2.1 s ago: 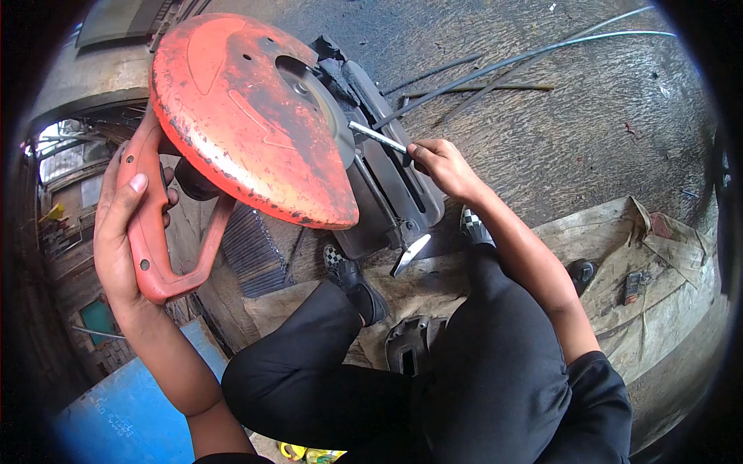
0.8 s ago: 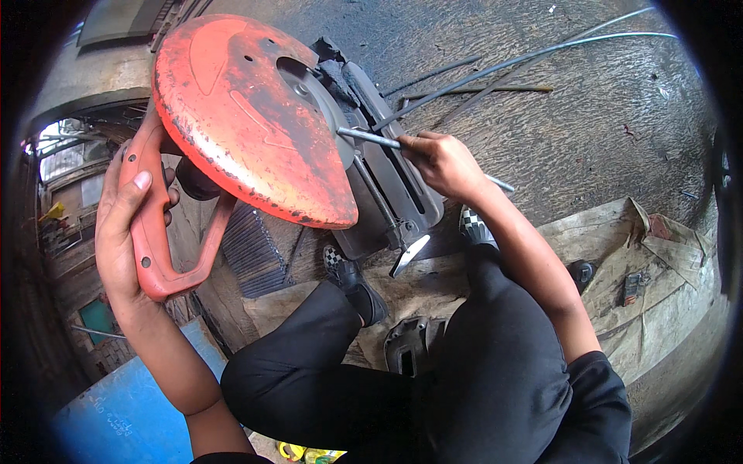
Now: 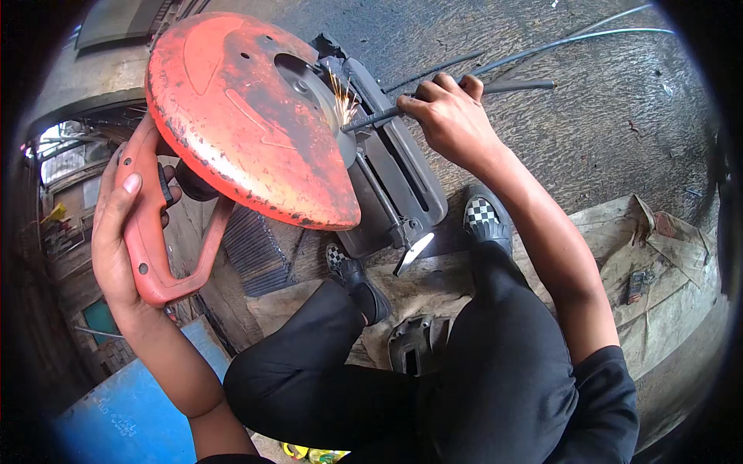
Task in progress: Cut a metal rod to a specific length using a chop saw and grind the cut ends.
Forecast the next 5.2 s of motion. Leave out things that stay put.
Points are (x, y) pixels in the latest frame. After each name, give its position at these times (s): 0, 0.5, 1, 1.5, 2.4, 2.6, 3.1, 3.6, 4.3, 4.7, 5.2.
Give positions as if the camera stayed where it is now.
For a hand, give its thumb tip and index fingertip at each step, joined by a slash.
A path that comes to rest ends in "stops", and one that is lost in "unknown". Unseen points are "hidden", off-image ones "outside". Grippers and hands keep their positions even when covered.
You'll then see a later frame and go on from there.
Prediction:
short steel rod: (397, 111) (414, 130) (395, 145) (390, 151) (396, 149) (391, 150) (388, 155) (391, 150) (397, 95) stops
right hand: (429, 111)/(406, 105) (432, 131)/(428, 127) (416, 155)/(415, 167) (406, 163)/(405, 161) (416, 159)/(411, 162) (414, 162)/(409, 174) (407, 171)/(400, 166) (412, 169)/(403, 152) (422, 95)/(403, 91) (419, 96)/(397, 91) (418, 98)/(404, 97)

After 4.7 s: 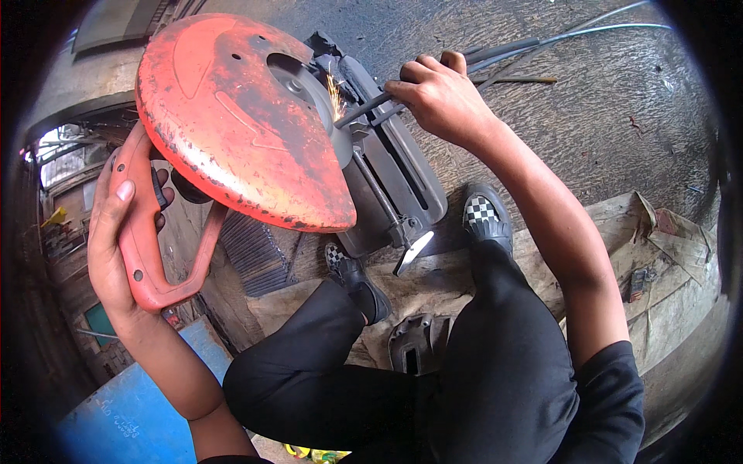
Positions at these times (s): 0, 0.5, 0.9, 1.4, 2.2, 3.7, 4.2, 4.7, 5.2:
short steel rod: (389, 96) (391, 93) (444, 118) (126, 425) (127, 357) (393, 124) (394, 118) (397, 111) (415, 69)
red chop saw: (252, 130) (254, 129) (213, 158) (99, 366) (99, 366) (248, 124) stops
left hand: (122, 183)/(133, 151) (126, 181)/(137, 148) (154, 150)/(148, 130) outside/(148, 443) (120, 378)/(104, 331) (119, 207)/(139, 180) (117, 207)/(138, 181) (117, 206)/(139, 179) (140, 179)/(138, 165)
right hand: (415, 93)/(393, 88) (415, 95)/(400, 94) (465, 140)/(472, 128) outside/(200, 422) (136, 409)/(206, 382) (408, 129)/(415, 129) (407, 125)/(415, 121) (415, 115)/(420, 114) (445, 93)/(440, 80)

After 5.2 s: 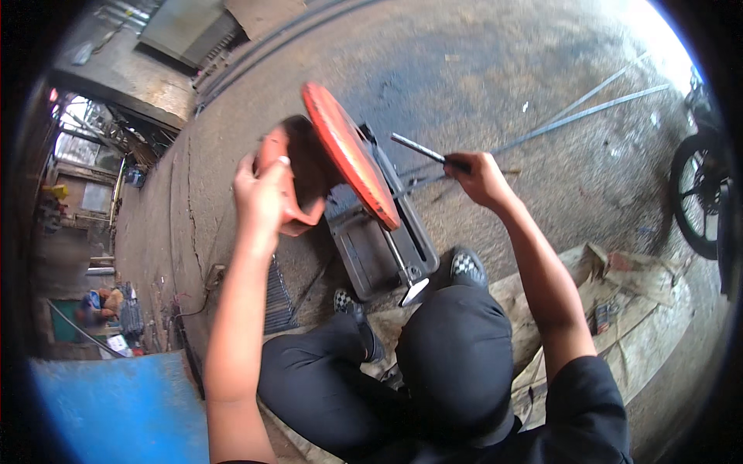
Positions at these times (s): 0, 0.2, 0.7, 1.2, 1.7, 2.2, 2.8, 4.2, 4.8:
short steel rod: (435, 155) (417, 146) (211, 180) (216, 215) (217, 219) (218, 211) (173, 241) (306, 299) (306, 299)
red chop saw: (332, 168) (331, 153) stops
left hand: (280, 158)/(265, 153) (332, 195)/(321, 177) (254, 192)/(264, 177) (190, 219)/(195, 210) (186, 223)/(197, 214) (193, 221)/(197, 208) (181, 248)/(183, 249) (269, 305)/(267, 302) (272, 309)/(274, 304)
right hand: (449, 169)/(447, 163) (438, 171)/(431, 165) (221, 213)/(217, 184) (245, 221)/(240, 219) (228, 228)/(228, 226) (265, 194)/(261, 185) (227, 241)/(211, 226) (315, 296)/(313, 289) (317, 297)/(316, 289)

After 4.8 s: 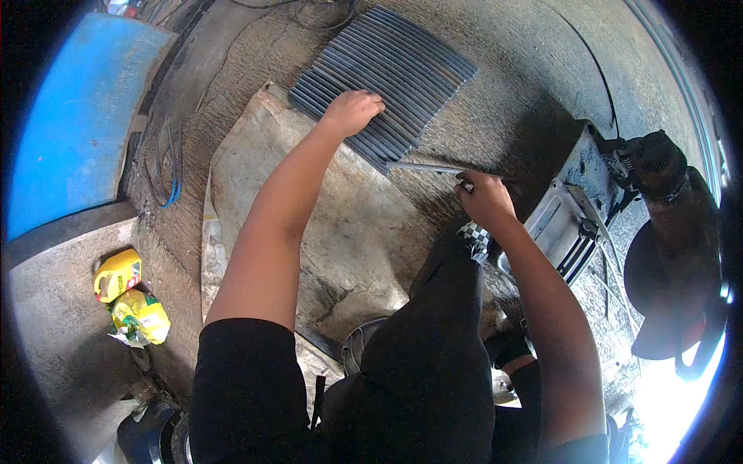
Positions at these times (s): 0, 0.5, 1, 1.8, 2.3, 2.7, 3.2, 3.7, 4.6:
short steel rod: (441, 169) (448, 170) (445, 169) (453, 138) (596, 224) (607, 278) (611, 276) (620, 282) (620, 279)
metal vise crank handle: (541, 343) (541, 343) (541, 343) (541, 343) (541, 343) (519, 292) (522, 300) (513, 284) (514, 288)
left hand: (369, 110)/(378, 107) (365, 107)/(373, 104) (366, 108)/(371, 104) (392, 130)/(398, 113) (599, 228)/(595, 223) (602, 287)/(597, 280) (610, 286)/(605, 276) (618, 290)/(616, 281) (618, 289)/(614, 279)
right hand: (462, 191)/(464, 178) (470, 196)/(469, 181) (471, 195)/(473, 179) (485, 177)/(485, 169) (564, 279)/(570, 271) (515, 279)/(514, 280) (523, 297)/(519, 292) (526, 276)/(521, 276) (524, 290)/(519, 289)

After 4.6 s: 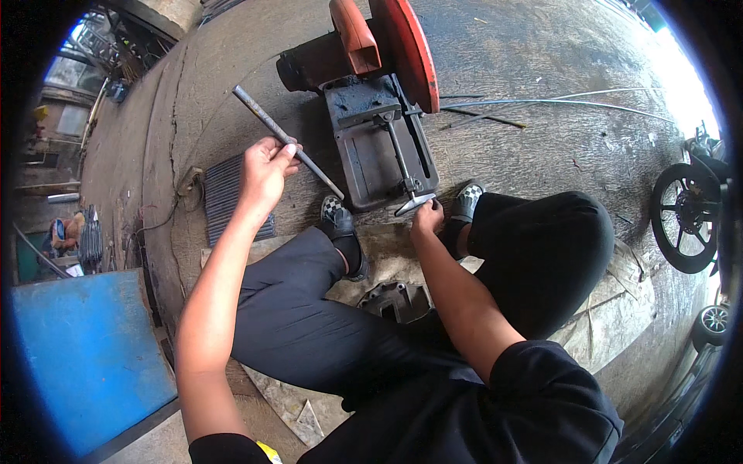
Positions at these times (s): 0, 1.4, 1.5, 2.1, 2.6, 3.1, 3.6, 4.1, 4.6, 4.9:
right hand: (424, 197)/(428, 200) (389, 216)/(407, 215) (393, 215)/(411, 217) (362, 246)/(369, 241) (401, 209)/(407, 207) (399, 207)/(416, 205) (357, 246)/(358, 240) (403, 206)/(414, 204) (412, 198)/(422, 201) (370, 233)/(381, 228)

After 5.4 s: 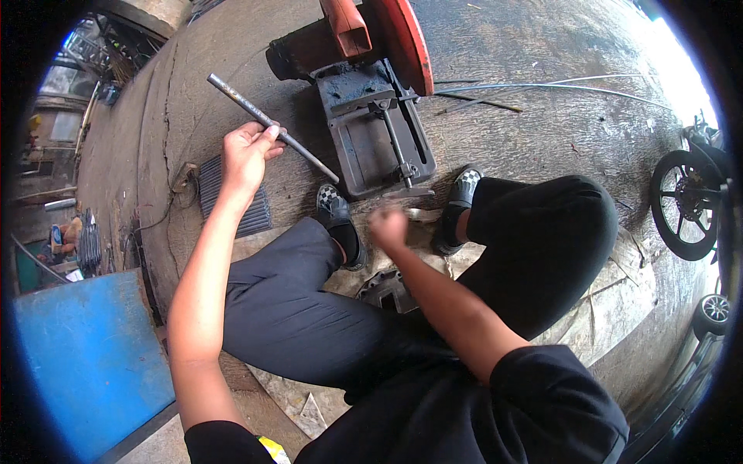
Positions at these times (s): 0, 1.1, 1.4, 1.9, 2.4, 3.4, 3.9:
right hand: (375, 227)/(382, 217) (403, 197)/(412, 197) (388, 208)/(393, 206) (410, 195)/(419, 193) (394, 206)/(411, 200) (405, 169)/(417, 182) (407, 174)/(419, 183)

